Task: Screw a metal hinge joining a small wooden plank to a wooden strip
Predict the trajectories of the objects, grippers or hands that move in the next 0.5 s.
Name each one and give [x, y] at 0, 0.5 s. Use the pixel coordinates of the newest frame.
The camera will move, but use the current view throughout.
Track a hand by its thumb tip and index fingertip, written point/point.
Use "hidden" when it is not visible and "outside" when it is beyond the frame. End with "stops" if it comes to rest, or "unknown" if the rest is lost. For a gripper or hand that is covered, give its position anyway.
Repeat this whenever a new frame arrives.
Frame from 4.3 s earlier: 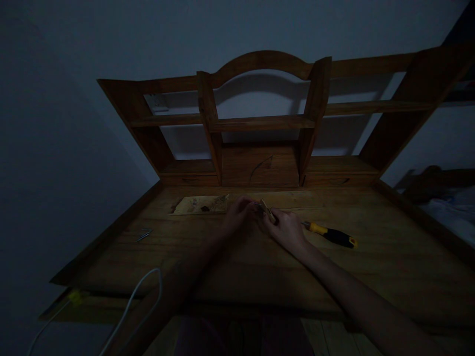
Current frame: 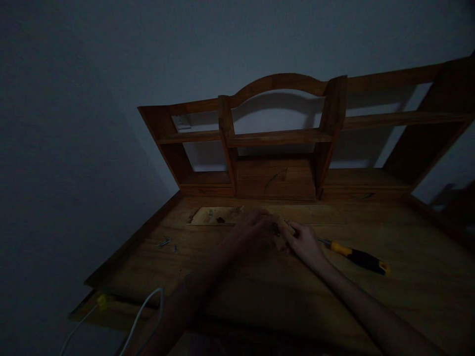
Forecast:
left hand: [268, 233]/[275, 219] [269, 239]/[272, 232]

